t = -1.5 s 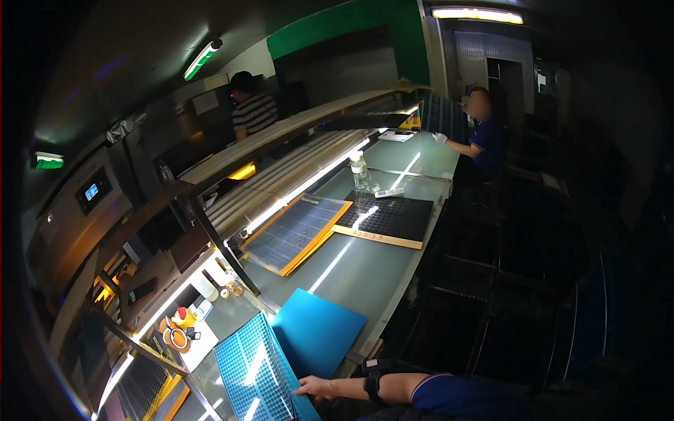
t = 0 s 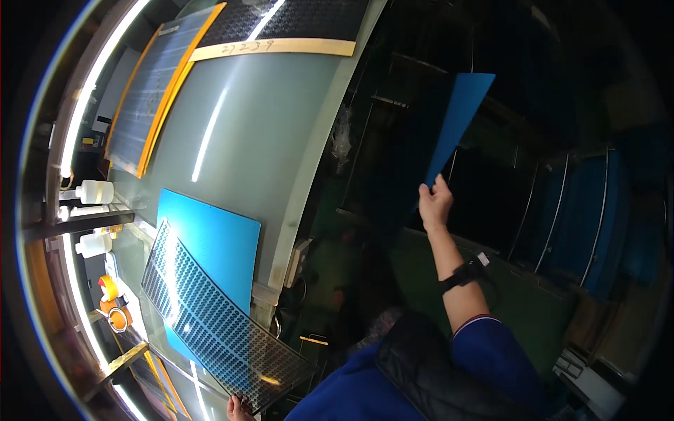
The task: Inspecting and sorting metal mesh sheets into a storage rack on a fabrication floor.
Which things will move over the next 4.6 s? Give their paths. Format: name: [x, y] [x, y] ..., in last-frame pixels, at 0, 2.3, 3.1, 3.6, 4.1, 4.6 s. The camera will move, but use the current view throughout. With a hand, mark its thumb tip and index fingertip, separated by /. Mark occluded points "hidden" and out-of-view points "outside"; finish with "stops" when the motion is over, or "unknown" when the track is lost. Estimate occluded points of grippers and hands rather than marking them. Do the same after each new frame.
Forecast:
black patterned mesh sheet: [216, 324] [206, 330] [273, 322] [218, 309] [211, 296] hidden
left hand: [235, 398]/[237, 393] [224, 415]/[226, 411] [300, 387]/[282, 386] [249, 376]/[233, 369] [256, 373]/[231, 365] unknown
right hand: [420, 185]/[431, 172] [373, 183]/[387, 174] [354, 247]/[345, 242] [247, 196]/[245, 190] [244, 177]/[242, 165] unknown

